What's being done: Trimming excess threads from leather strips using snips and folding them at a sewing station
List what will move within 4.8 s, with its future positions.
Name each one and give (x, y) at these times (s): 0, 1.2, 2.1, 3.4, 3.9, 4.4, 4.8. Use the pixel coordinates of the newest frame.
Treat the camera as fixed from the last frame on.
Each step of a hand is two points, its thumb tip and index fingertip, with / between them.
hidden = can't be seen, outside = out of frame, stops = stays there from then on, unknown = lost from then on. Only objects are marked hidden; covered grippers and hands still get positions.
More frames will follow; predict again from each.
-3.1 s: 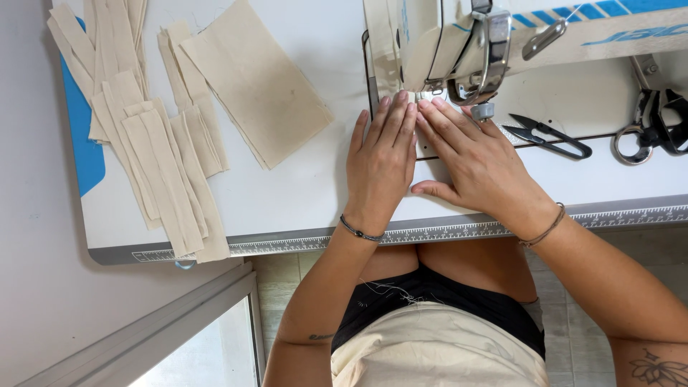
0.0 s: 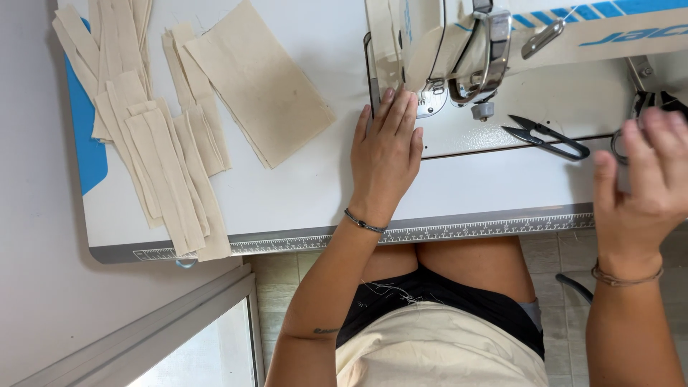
black thread snips: (547, 138) (415, 154) (373, 140) (474, 184) (486, 172) (465, 186) (454, 175)
seamed beige fabric strip: (387, 59) (331, 56) (299, 117) (395, 243) (409, 215) (414, 212) (414, 212)
left hand: (417, 128)/(414, 96) (352, 69)/(328, 68) (317, 117)/(289, 110) (348, 190)/(359, 183) (418, 152)/(419, 140) (414, 151)/(412, 141) (417, 156)/(415, 146)
right hand: (606, 153)/(627, 125) (430, 142)/(395, 154) (383, 129)/(365, 142) (432, 279)/(457, 288) (485, 184)/(515, 148) (465, 185)/(473, 159) (457, 172)/(485, 170)

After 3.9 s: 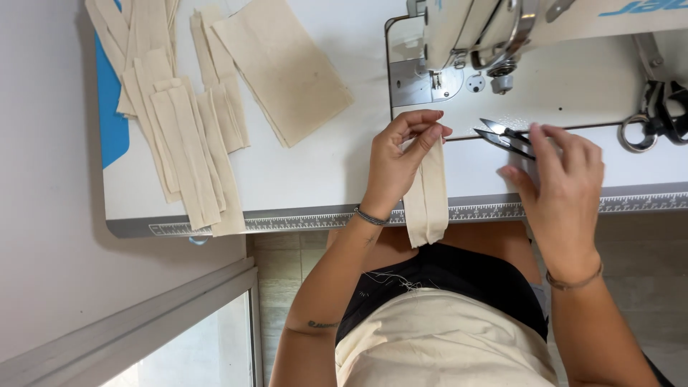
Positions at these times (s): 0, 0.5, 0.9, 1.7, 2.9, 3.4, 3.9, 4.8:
black thread snips: (510, 140) (492, 144) (480, 138) (476, 146) (475, 152) (484, 140) (474, 152) (474, 153)
right hand: (501, 164)/(533, 129) (484, 161)/(493, 136) (476, 149)/(503, 149) (471, 159)/(487, 157) (473, 164)/(479, 161) (484, 149)/(485, 155) (473, 166)/(481, 160) (444, 176)/(455, 166)

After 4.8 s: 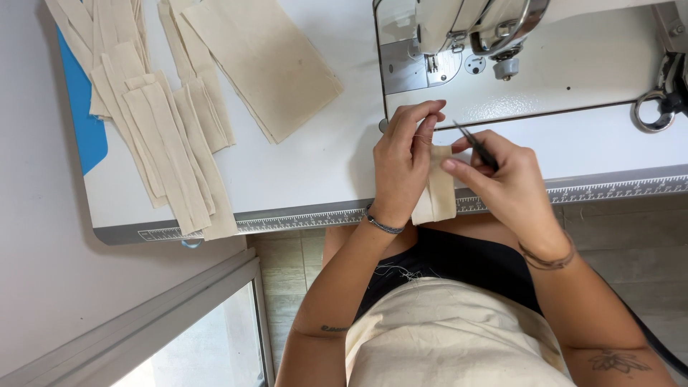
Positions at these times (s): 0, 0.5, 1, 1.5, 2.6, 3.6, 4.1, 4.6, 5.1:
black thread snips: (478, 148) (483, 138) (485, 142) (472, 160) (468, 161) (466, 158) (530, 109) (536, 109) (536, 109)
left hand: (430, 115)/(441, 101) (450, 125)/(452, 117) (431, 116)/(434, 121) (440, 130)/(438, 128) (418, 122)/(424, 124) (420, 125)/(423, 125) (406, 117)/(410, 115) (377, 138)/(390, 121) (250, 210)/(310, 175)
right hand: (445, 169)/(456, 156) (450, 156)/(458, 147) (497, 144)/(466, 142) (468, 167)/(494, 171) (467, 165)/(477, 174) (470, 164)/(482, 171) (526, 101)/(542, 82) (449, 176)/(454, 173) (449, 166)/(450, 163)

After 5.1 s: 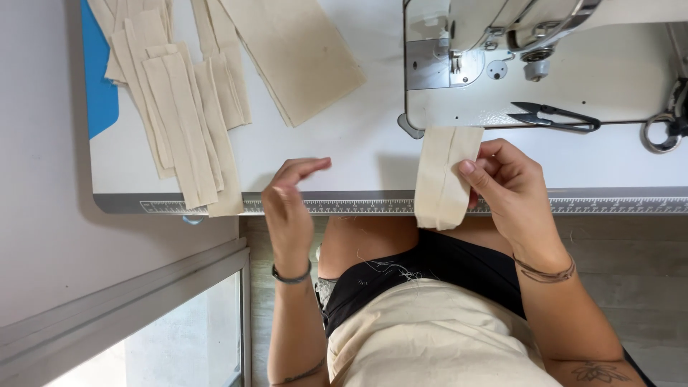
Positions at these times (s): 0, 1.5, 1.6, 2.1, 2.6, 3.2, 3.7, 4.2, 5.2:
black thread snips: (555, 117) (555, 117) (555, 117) (555, 117) (555, 117) (555, 144) (488, 145) (470, 138) (469, 143)
seamed beige fabric strip: (446, 177) (423, 174) (420, 188) (409, 229) (436, 193) (473, 189) (464, 164) (463, 174) (470, 181)
left hand: (268, 184)/(326, 160) (377, 214)/(382, 216) (380, 220)/(391, 215) (381, 226)/(344, 248) (426, 164)/(428, 143) (481, 120)/(475, 120) (455, 99)/(459, 90) (439, 91)/(442, 85) (447, 100)/(449, 93)
right hand: (463, 165)/(464, 162) (421, 222)/(433, 190) (384, 224)/(382, 200) (404, 187)/(399, 186) (465, 155)/(466, 163) (549, 158)/(557, 148) (480, 149)/(479, 141) (459, 138)/(466, 129) (464, 141)/(460, 136)

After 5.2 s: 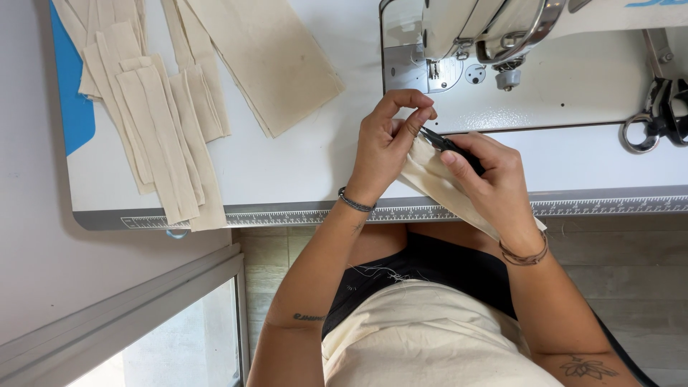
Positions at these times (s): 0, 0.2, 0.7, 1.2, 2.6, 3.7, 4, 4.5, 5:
black thread snips: (450, 149) (449, 150) (584, 102) (584, 108) stops
seamed beige fabric strip: (451, 188) (452, 188) (460, 183) (403, 219) (152, 135) stops
single beige fabric rectangle: (265, 57) (265, 57) (265, 57) (265, 57) (292, 116) (525, 132) (498, 220) (427, 213) (438, 184)
stack of beige fabric rectangles: (262, 61) (262, 61) (262, 61) (262, 61) (284, 128) (248, 157) (264, 150) stops
left hand: (424, 110)/(426, 103) (425, 111)/(427, 105) (380, 98)/(385, 81) (391, 232)/(373, 158) (310, 183)/(301, 169) (403, 174)/(326, 110) (459, 213)/(483, 211) (399, 200)/(402, 203) (449, 210)/(465, 178)
right hand: (443, 150)/(440, 144) (444, 151)/(440, 146) (551, 124)/(566, 97) (405, 214)/(409, 212) (336, 180)/(348, 170) (597, 185)/(589, 179) (477, 307)/(468, 297) (461, 171)/(482, 158) (497, 135)/(493, 143)

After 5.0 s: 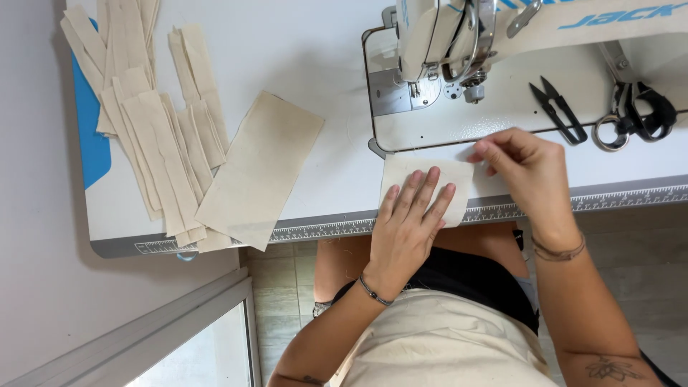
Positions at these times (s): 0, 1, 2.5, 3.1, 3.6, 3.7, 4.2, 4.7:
single beige fabric rectangle: (428, 191) (414, 194) (371, 207) (373, 207) (416, 198) (435, 197) (449, 188) (438, 176)
left hand: (442, 216)/(453, 184) (428, 231)/(435, 204) (424, 232)/(433, 191) (428, 233)/(435, 190) (481, 231)/(482, 175) (492, 217)/(503, 170) (397, 235)/(355, 180) (409, 241)/(375, 178)
right hand: (477, 143)/(475, 150) (441, 228)/(431, 166) (612, 179)/(620, 172) (492, 212)/(504, 180) unknown

